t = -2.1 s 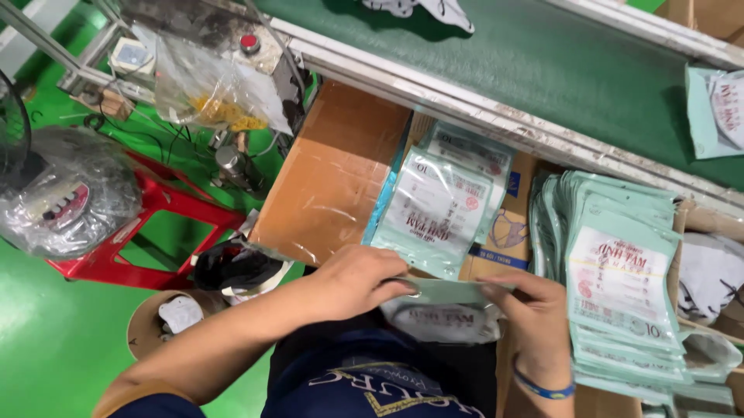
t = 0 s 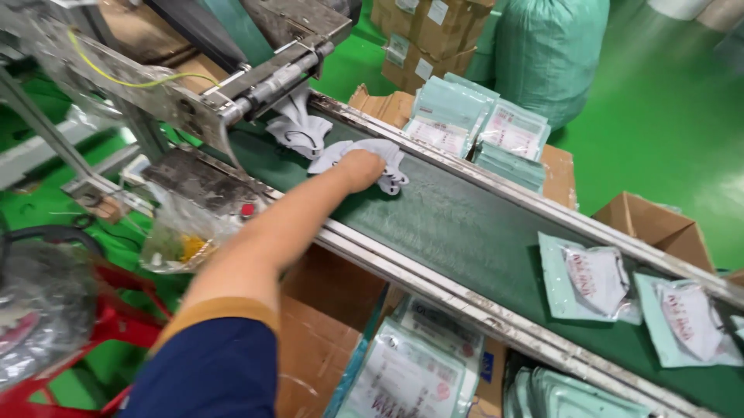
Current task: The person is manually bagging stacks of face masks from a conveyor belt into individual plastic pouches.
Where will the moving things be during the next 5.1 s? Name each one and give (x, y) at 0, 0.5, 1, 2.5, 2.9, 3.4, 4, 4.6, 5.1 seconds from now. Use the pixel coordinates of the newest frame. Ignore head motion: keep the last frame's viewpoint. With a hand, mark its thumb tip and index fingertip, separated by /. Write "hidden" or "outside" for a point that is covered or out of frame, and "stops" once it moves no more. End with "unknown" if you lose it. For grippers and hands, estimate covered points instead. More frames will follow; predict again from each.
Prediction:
stack of grey face masks: (363, 163) (385, 350) (312, 392) (314, 410) (342, 403) outside outside outside outside
mint-green plastic mask pouch: (405, 381) (405, 381) (405, 381) (405, 381) (405, 381) (405, 381) (431, 391) outside outside
left hand: (374, 177)/(374, 172) (397, 373)/(394, 326) (320, 416)/(328, 387) outside/(322, 372) outside/(327, 376) outside/(324, 410) outside outside outside

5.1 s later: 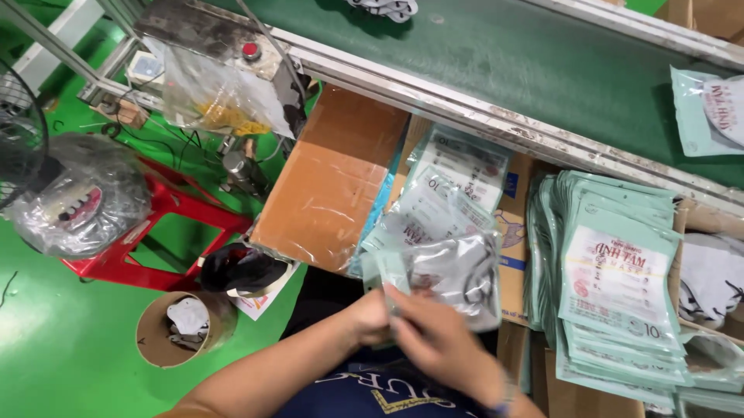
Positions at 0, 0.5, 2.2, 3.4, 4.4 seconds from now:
mint-green plastic mask pouch: (439, 279) (456, 312) (698, 136) stops
stack of grey face masks: (386, 8) hidden outside (338, 209) (336, 203)
mint-green plastic mask pouch: (436, 209) (436, 209) (440, 242) (466, 214) (438, 225)
left hand: (423, 292)/(438, 289) (445, 300)/(450, 264) (419, 34)/outside (346, 230)/(343, 184) (339, 221)/(338, 205)
right hand: (406, 318)/(405, 279) (470, 303)/(463, 291) (485, 260)/(492, 254) (369, 230)/(371, 203) (430, 265)/(429, 255)

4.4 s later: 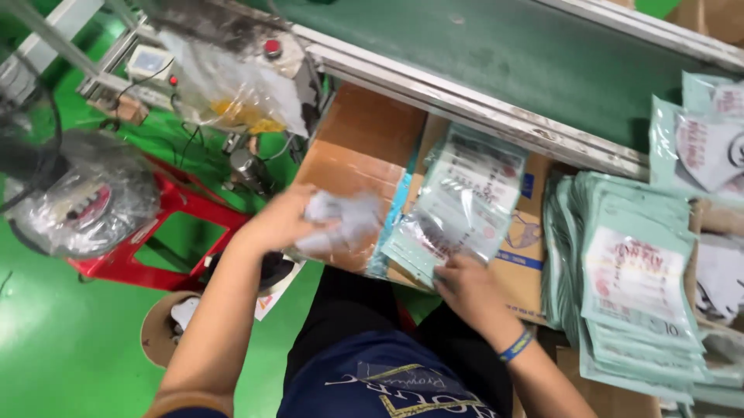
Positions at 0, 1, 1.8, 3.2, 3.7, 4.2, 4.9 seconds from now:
stack of grey face masks: (343, 221) (392, 269) (455, 297) hidden hidden hidden hidden
mint-green plastic mask pouch: (442, 236) (476, 251) (451, 296) (698, 154) outside stops
stack of grey face masks: outside outside outside outside (379, 16) (478, 89) (402, 246)
left hand: (344, 235)/(342, 218) (381, 270)/(401, 250) (423, 308)/(441, 296) (592, 135)/(583, 122) (388, 39)/(407, 34) (456, 116)/(455, 58) (397, 259)/(404, 204)
right hand: (435, 277)/(434, 267) (450, 250)/(436, 239) (406, 337)/(395, 290) unknown

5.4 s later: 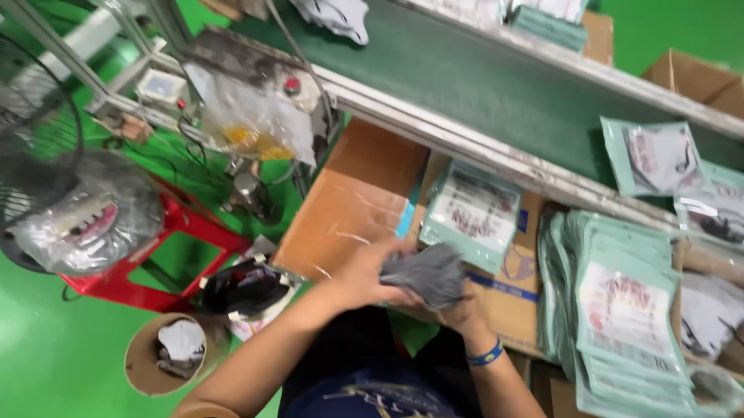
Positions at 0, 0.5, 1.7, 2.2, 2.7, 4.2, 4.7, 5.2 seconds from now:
stack of grey face masks: (425, 274) (379, 247) (433, 242) hidden hidden hidden hidden hidden
mint-green plastic mask pouch: (471, 216) (471, 216) (482, 255) (452, 335) (471, 330) hidden hidden hidden
stack of grey face masks: (334, 16) (334, 16) (334, 16) (334, 16) (334, 16) (334, 16) (429, 33) (423, 38)
left hand: (407, 289)/(413, 242) (384, 284)/(388, 263) (419, 263)/(423, 248) (472, 353)/(468, 343) (450, 328)/(455, 310) (434, 251)/(434, 242) (397, 101)/(417, 41) (410, 56)/(423, 24)
right hand: (411, 281)/(414, 257) (466, 267)/(461, 248) (423, 271)/(431, 241) (478, 329)/(478, 295) (503, 302)/(502, 297) (450, 312)/(445, 312) unknown

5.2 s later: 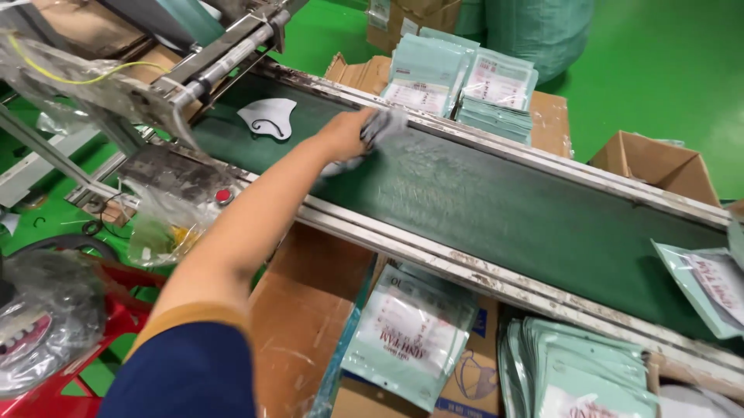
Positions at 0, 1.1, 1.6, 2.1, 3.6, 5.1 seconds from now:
stack of grey face masks: (370, 137) (321, 372) (304, 396) (314, 376) (338, 389) hidden
mint-green plastic mask pouch: (407, 337) (407, 337) (407, 337) (407, 337) (405, 354) outside
left hand: (369, 144)/(380, 114) (313, 372)/(323, 308) (321, 355)/(324, 319) (330, 368)/(333, 327) (324, 370)/(352, 353) outside/(353, 416)
right hand: (451, 410)/(452, 406) (329, 379)/(344, 328) (332, 379)/(356, 324) (329, 391)/(340, 351) (387, 337)/(379, 327) outside

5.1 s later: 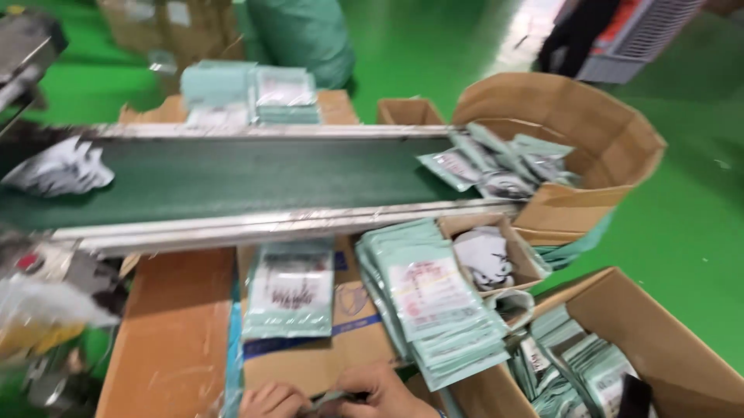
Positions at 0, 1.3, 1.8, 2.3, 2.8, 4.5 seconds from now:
mint-green plastic mask pouch: (329, 406) (373, 305) hidden hidden hidden hidden
stack of grey face masks: (60, 170) (60, 170) (60, 170) (171, 168) (285, 313) (275, 374)
mint-green plastic mask pouch: (291, 293) (291, 293) (291, 293) (291, 293) (291, 293) (279, 281)
left hand: (307, 408)/(302, 404) (299, 345)/(289, 334) (223, 229)/(209, 188) (207, 167)/(207, 161) (271, 330)/(241, 266) (255, 348)/(264, 331)
right hand: (340, 405)/(342, 400) (414, 250)/(410, 252) unknown

